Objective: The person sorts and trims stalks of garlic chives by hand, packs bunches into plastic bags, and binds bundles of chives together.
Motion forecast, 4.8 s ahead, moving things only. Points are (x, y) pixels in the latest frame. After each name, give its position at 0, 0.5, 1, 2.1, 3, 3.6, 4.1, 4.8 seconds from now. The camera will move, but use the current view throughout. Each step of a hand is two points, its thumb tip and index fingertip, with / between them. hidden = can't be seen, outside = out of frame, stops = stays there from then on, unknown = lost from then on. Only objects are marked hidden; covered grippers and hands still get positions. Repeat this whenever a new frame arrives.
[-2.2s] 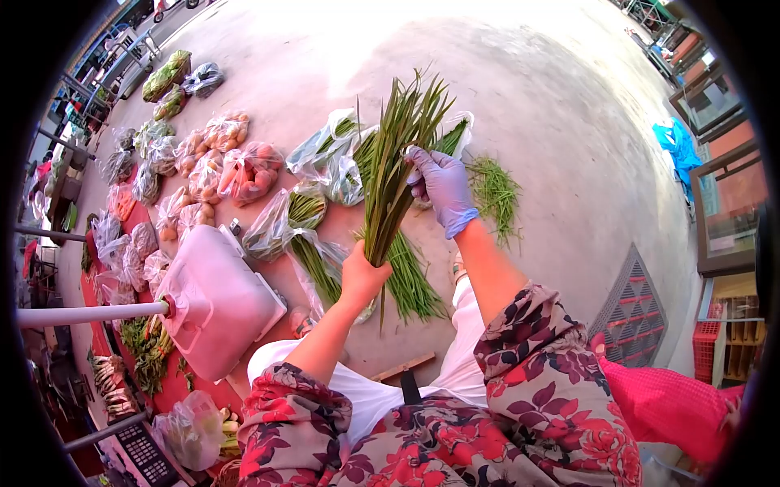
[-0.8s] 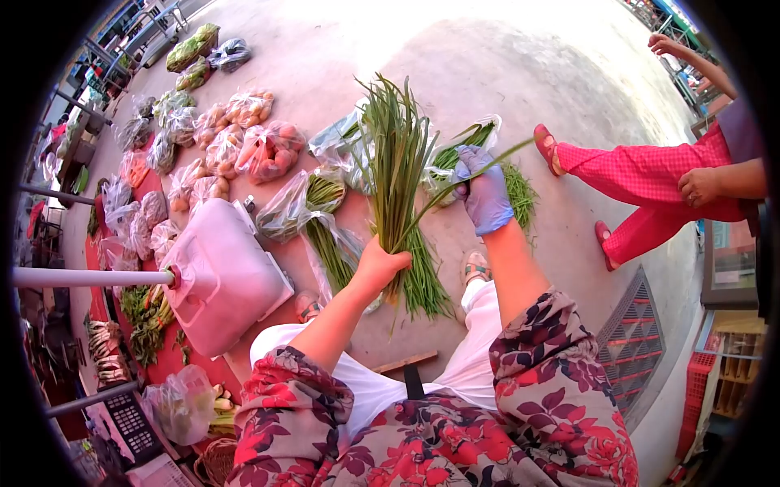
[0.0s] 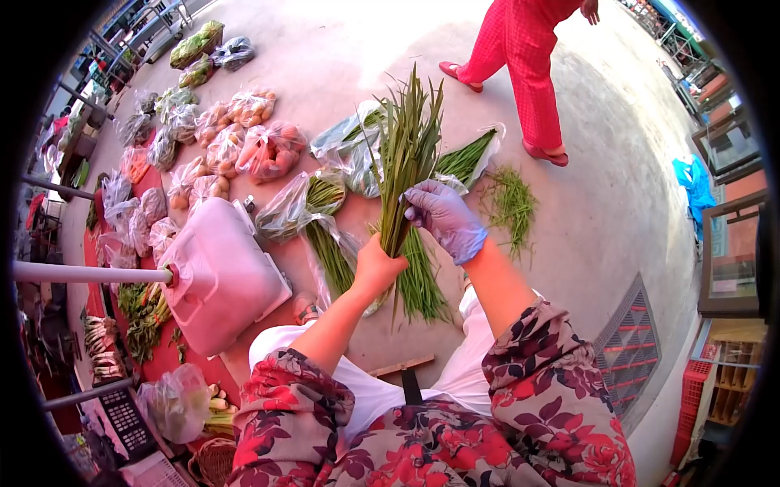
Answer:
bunch of garlic chives: (405, 170) (401, 174) (322, 185) (331, 187) (392, 163) (361, 206) (373, 205) (379, 204)
left hand: (401, 257)/(390, 242) (396, 257)/(388, 242) (362, 211)/(366, 210) (368, 222)/(367, 215) (393, 231)/(403, 223) (383, 249)/(394, 240) (403, 261)/(405, 251) (407, 268)/(407, 260)
right hand: (410, 189)/(409, 193) (534, 177)/(557, 179) (376, 251)/(382, 223) (447, 187)/(464, 178) (380, 196)/(371, 194) (413, 170)/(415, 175) (387, 180)/(393, 165) (370, 212)/(379, 200)

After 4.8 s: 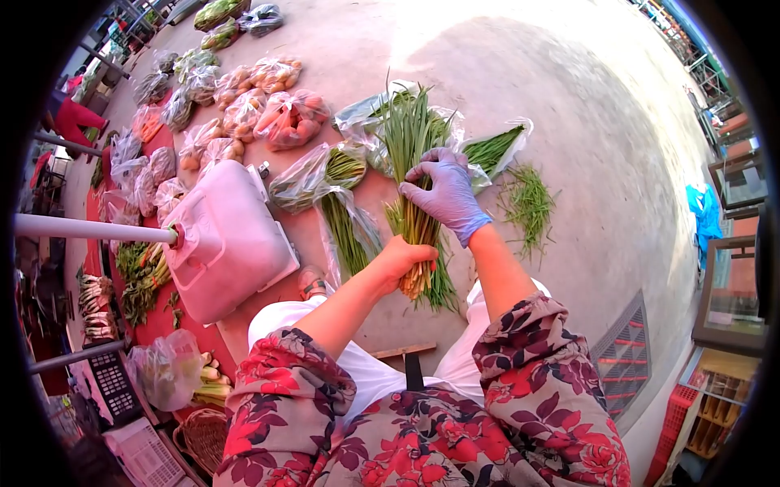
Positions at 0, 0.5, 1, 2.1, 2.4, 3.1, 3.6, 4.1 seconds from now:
bunch of garlic chives: (414, 183) (411, 186) (407, 181) (414, 181) (417, 185) (400, 173) (380, 162) (380, 174)
left hand: (437, 252)/(436, 244) (436, 250)/(434, 244) (435, 245)/(433, 239) (435, 251)/(432, 245) (436, 253)/(432, 245) (431, 230)/(431, 225) (421, 219)/(429, 201) (399, 190)/(418, 193)
right hand: (406, 189)/(416, 178) (405, 190)/(414, 183) (405, 186)/(407, 165) (408, 188)/(413, 176) (403, 195)/(413, 184) (406, 173)/(415, 167) (429, 165)/(424, 173) (421, 173)/(420, 182)

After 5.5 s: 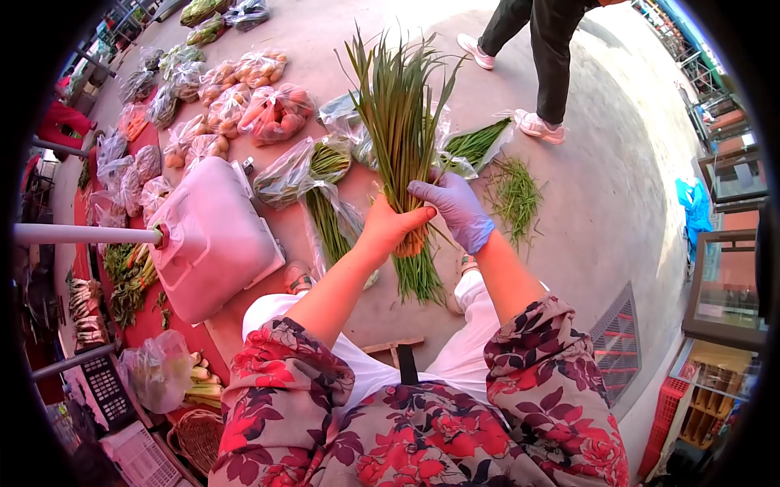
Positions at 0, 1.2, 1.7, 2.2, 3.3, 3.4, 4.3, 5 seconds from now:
bunch of garlic chives: (401, 144) (392, 148) (389, 141) (393, 146) (390, 149) (385, 147) (403, 157) (453, 130)
single chive leaf: hidden hidden hidden hidden (434, 135) (457, 116) hidden (558, 269)
left hand: (432, 208)/(424, 192) (422, 217)/(415, 201) (422, 217)/(402, 184) (417, 217)/(397, 185) (416, 206)/(411, 192) (413, 210)/(408, 194) (418, 215)/(412, 200) (395, 170)/(382, 161)
right hand: (415, 182)/(407, 172) (445, 153)/(460, 129) (390, 182)/(406, 163) (394, 182)/(406, 176) (437, 174)/(439, 175) (494, 159)/(493, 155) (495, 168)/(489, 168) (443, 144)/(425, 136)

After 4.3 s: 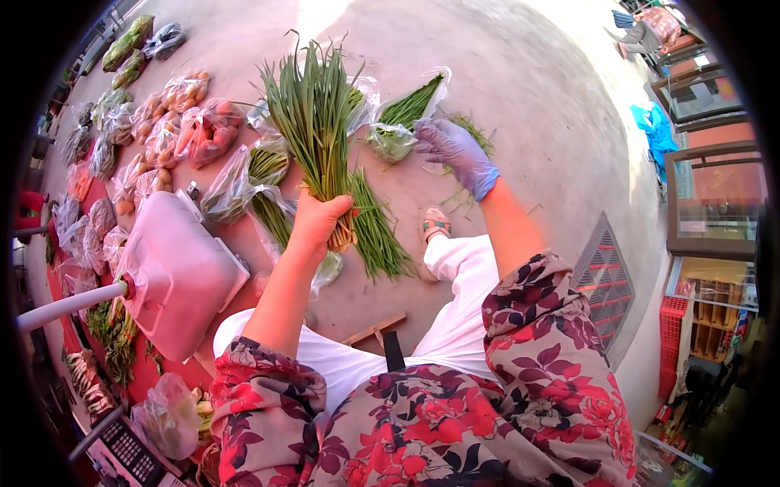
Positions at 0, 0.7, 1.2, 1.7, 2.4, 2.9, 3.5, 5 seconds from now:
bunch of garlic chives: (319, 140) (362, 98) (319, 115) (342, 125) (382, 103) (394, 115) (538, 111) (604, 108)
single chive stalk: hidden hidden hidden hidden (344, 133) (299, 126) (413, 142) hidden
left hand: (349, 196)/(341, 181) (309, 156)/(300, 151) (349, 194)/(365, 180) (357, 206)/(370, 194) (342, 174)/(332, 165) (304, 164)/(310, 160) (414, 152)/(410, 141) (560, 151)/(560, 138)
right hand: (420, 125)/(416, 127) (354, 115)/(335, 113) (316, 141)/(311, 135) (342, 121)/(323, 135) (362, 113)/(355, 117) (386, 102)/(382, 102) (546, 98)/(541, 94) (572, 115)/(571, 110)

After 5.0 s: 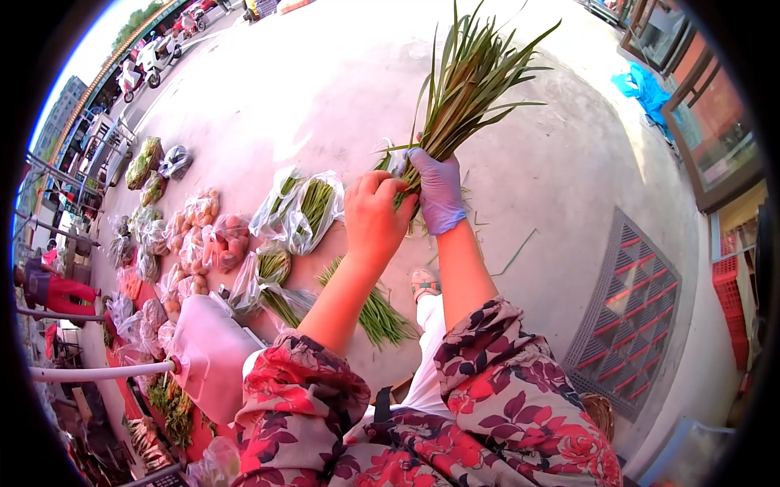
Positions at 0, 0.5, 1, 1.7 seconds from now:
bunch of garlic chives: (453, 116) (399, 153) (323, 261) (352, 302)
left hand: (412, 196)/(401, 185) (323, 255)/(319, 256) (277, 326)/(280, 327) (302, 317)/(304, 319)
right hand: (414, 151)/(418, 145) (377, 169)/(379, 169) (330, 280)/(333, 266) (344, 303)/(341, 300)

